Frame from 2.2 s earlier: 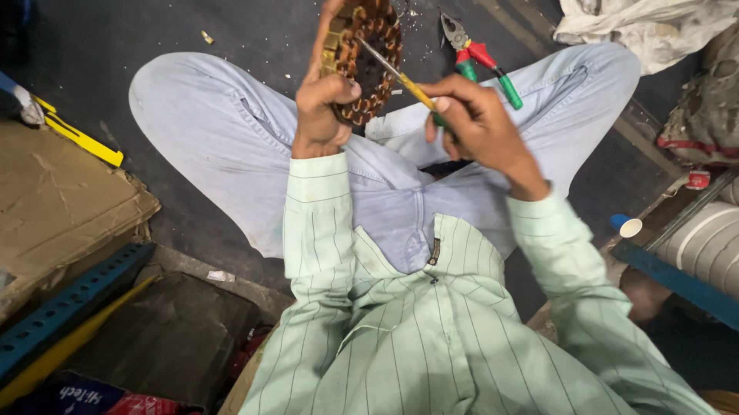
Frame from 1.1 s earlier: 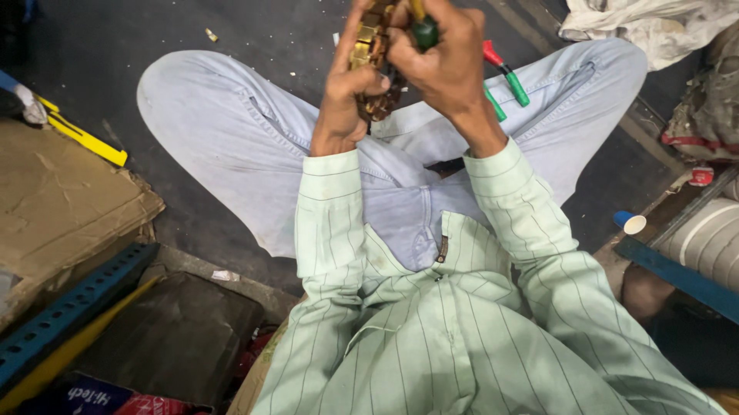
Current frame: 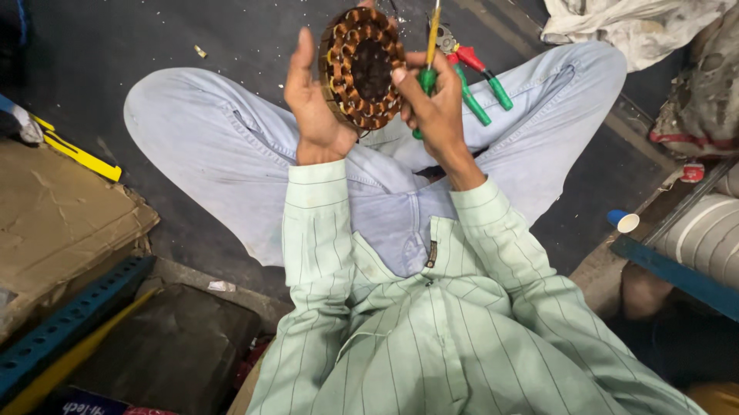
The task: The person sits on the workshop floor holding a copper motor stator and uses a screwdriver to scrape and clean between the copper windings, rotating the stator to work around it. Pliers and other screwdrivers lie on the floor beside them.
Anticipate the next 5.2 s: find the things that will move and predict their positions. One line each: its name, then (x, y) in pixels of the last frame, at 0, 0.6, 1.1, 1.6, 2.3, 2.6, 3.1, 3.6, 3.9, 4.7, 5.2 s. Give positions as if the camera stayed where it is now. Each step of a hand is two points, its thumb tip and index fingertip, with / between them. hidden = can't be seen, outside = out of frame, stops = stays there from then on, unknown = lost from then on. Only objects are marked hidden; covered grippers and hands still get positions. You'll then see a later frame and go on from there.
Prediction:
copper-wound motor stator: (361, 68) (356, 67) (360, 81) (343, 71) (351, 69) (341, 68) (345, 73) (357, 77) (358, 79) (375, 110) (380, 95)
green and yellow screwdriver: (430, 60) (407, 105) (439, 101) (384, 114) (387, 105) (388, 112) (423, 102) (435, 91) (418, 92) (457, 68) (472, 50)
left hand: (299, 35)/(369, 13) (315, 54)/(363, 16) (338, 78)/(370, 18) (304, 60)/(351, 20) (312, 62)/(360, 13) (302, 62)/(351, 29) (332, 75)/(342, 7) (314, 52)/(366, 22) (314, 52)/(372, 27) (353, 87)/(401, 62) (359, 74)/(401, 44)
right hand: (397, 73)/(404, 55) (412, 138)/(406, 86) (460, 123)/(437, 94) (388, 140)/(383, 96) (391, 129)/(383, 86) (396, 137)/(388, 93) (441, 125)/(418, 83) (446, 126)/(431, 78) (432, 127)/(422, 79) (510, 90)/(471, 61) (536, 70)/(491, 43)

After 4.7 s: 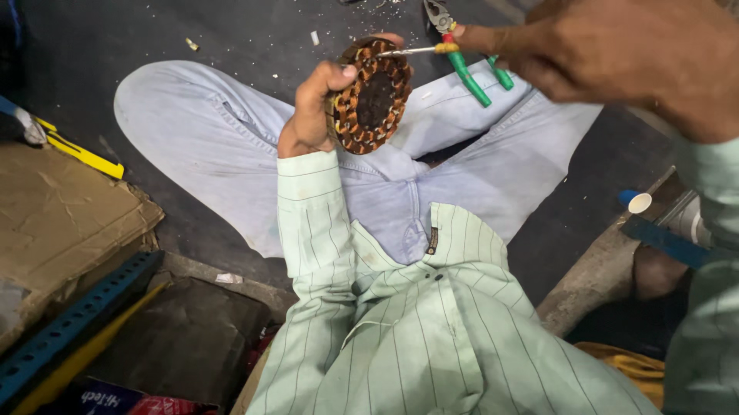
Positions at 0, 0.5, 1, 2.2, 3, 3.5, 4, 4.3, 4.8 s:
copper-wound motor stator: (371, 96) (375, 80) (350, 67) (346, 64) (342, 65) (347, 65) (355, 68) (357, 78) (377, 106)
green and yellow screwdriver: (453, 47) (468, 27) (429, 71) (383, 92) (384, 88) (409, 77) (413, 67) (418, 59) (462, 52)
left hand: (346, 72)/(396, 44) (352, 59)/(395, 25) (330, 54)/(357, 17) (311, 62)/(352, 23) (313, 57)/(347, 13) (308, 56)/(358, 19) (306, 51)/(363, 13) (306, 56)/(377, 21) (331, 84)/(414, 52)
right hand: (509, 68)/(467, 39) (536, 45)/(487, 18) (454, 93)/(436, 62) (390, 114)/(385, 79) (392, 110)/(386, 76) (431, 96)/(420, 65) (435, 89)/(419, 60) (443, 76)/(421, 52) (494, 54)/(478, 41)

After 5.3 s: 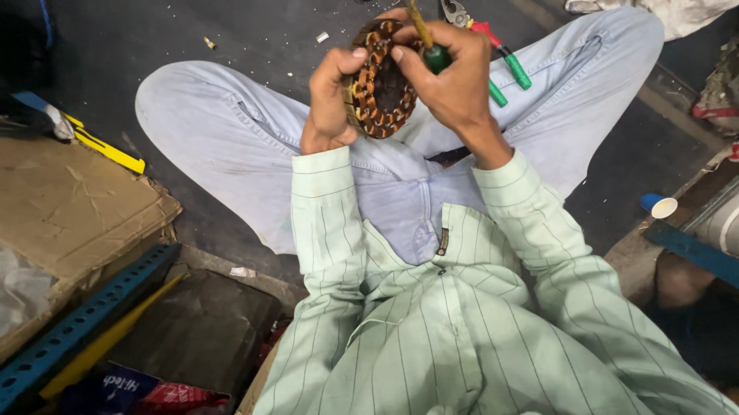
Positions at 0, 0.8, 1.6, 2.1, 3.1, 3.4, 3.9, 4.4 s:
copper-wound motor stator: (382, 78) (376, 70) (382, 76) (368, 65) (377, 45) (376, 46) (374, 44) (362, 38)
green and yellow screwdriver: (423, 31) (437, 24) (438, 33) (423, 50) (439, 56) (435, 82) (436, 70) (418, 53)
left hand: (357, 54)/(400, 19) (363, 54)/(382, 6) (385, 76)/outside (346, 43)/outside (362, 21)/(353, 9) (358, 19)/(347, 11) (360, 19)/(343, 11) (358, 25)/(338, 9)
right hand: (404, 51)/(405, 38) (399, 41)/(408, 15) (404, 55)/(422, 44) (405, 80)/(412, 45) (457, 98)/(458, 54) (457, 120)/(456, 88) (460, 110)/(454, 82) (448, 90)/(436, 61)

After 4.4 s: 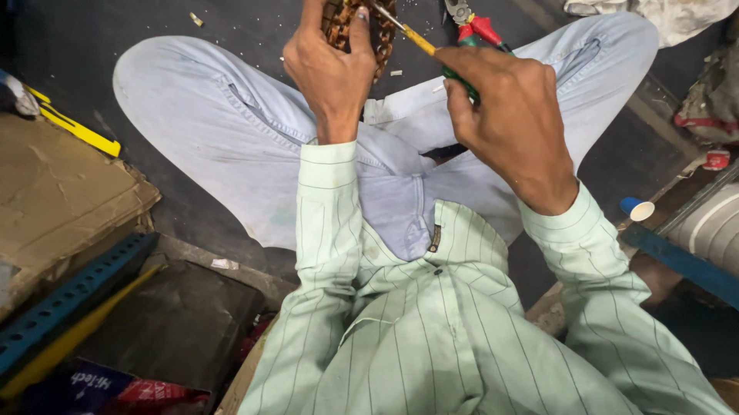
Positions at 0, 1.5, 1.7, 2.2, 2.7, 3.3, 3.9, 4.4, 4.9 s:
copper-wound motor stator: (361, 25) (375, 43) (370, 39) (371, 42) (372, 43) (390, 49) (389, 71) stops
green and yellow screwdriver: (423, 45) (447, 43) (438, 35) (454, 56) (448, 58) (462, 49) (443, 26) (430, 22) (485, 17)
left hand: (359, 12)/outside (368, 12)/(355, 9) (357, 8)/outside (360, 10)/(346, 7) (362, 10)/(348, 9) (350, 12)/outside (352, 18)/(408, 12) (370, 30)/(410, 25) (360, 36)/(409, 11)
right hand: (451, 85)/(441, 54) (477, 83)/(478, 56) (473, 70)/(472, 46) (482, 96)/(486, 72) (484, 97)/(488, 70) (413, 89)/(435, 53) (416, 52)/(423, 27) (410, 35)/(412, 22) (453, 4)/(466, 13)

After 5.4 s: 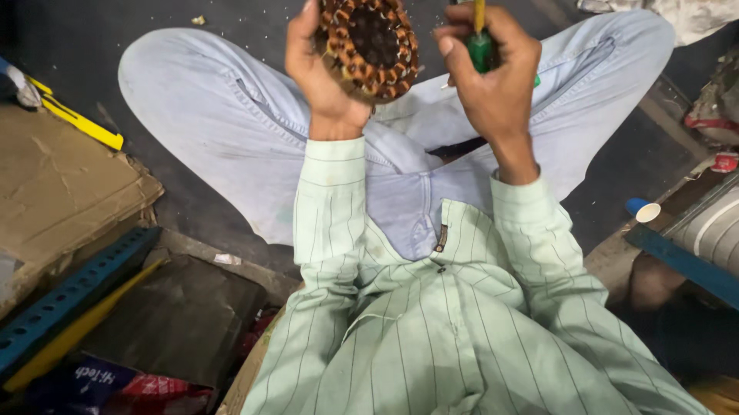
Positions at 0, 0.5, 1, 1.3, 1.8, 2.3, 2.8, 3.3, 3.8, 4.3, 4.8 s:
copper-wound motor stator: (369, 43) (379, 56) (382, 66) (364, 57) (369, 61) (364, 59) (364, 47) (398, 43) (374, 52) (377, 61) (388, 88)
green and yellow screwdriver: (479, 23) (450, 73) (463, 66) (396, 96) (445, 77) (406, 74) (459, 23) (477, 33) (486, 43) (461, 80) (486, 91)
left hand: (305, 7)/outside (322, 23)/outside (349, 22)/outside (310, 18)/outside (334, 23)/outside (314, 20)/outside outside (310, 4)/outside (303, 56)/outside (334, 74)/outside (351, 95)/(424, 1)
right hand: (446, 41)/(451, 12) (480, 109)/(470, 76) (506, 102)/(483, 65) (407, 130)/(406, 93) (478, 115)/(468, 78) (410, 114)/(414, 86) (447, 53)/(454, 40) (442, 51)/(458, 46) (464, 89)/(487, 47) (468, 126)/(470, 79) (512, 129)/(489, 91)

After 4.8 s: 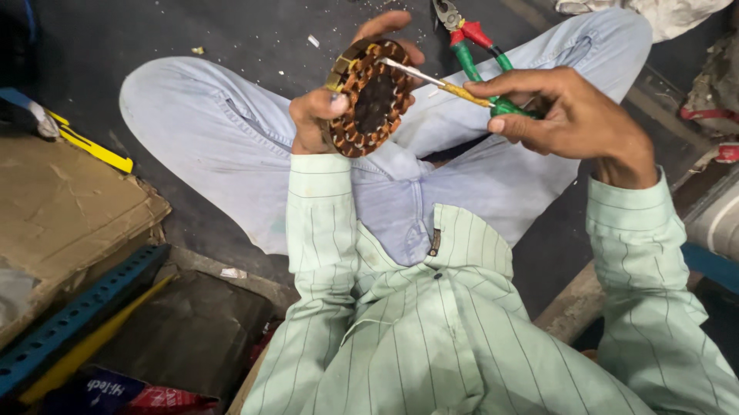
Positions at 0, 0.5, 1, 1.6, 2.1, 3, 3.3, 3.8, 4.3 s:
copper-wound motor stator: (369, 98) (363, 88) (366, 83) (364, 86) (371, 95) (373, 106) (364, 96) (363, 73) (415, 60)
green and yellow screwdriver: (469, 96) (444, 110) (459, 104) (459, 106) (468, 98) (472, 100) (441, 108) (426, 66) (475, 43)
left hand: (333, 106)/(399, 15) (311, 93)/(380, 6) (329, 88)/(373, 7) (333, 98)/(372, 16) (353, 107)/(383, 35) (367, 117)/(399, 55) (367, 101)/(389, 38) (377, 37)/(345, 13) (378, 41)/(377, 12)
right hand: (497, 130)/(473, 96) (462, 147)/(459, 106) (484, 140)/(482, 102) (485, 142)/(482, 106) (500, 133)/(493, 101) (497, 126)/(491, 99) (462, 135)/(454, 115) (419, 106)/(425, 92) (461, 73)/(454, 42)

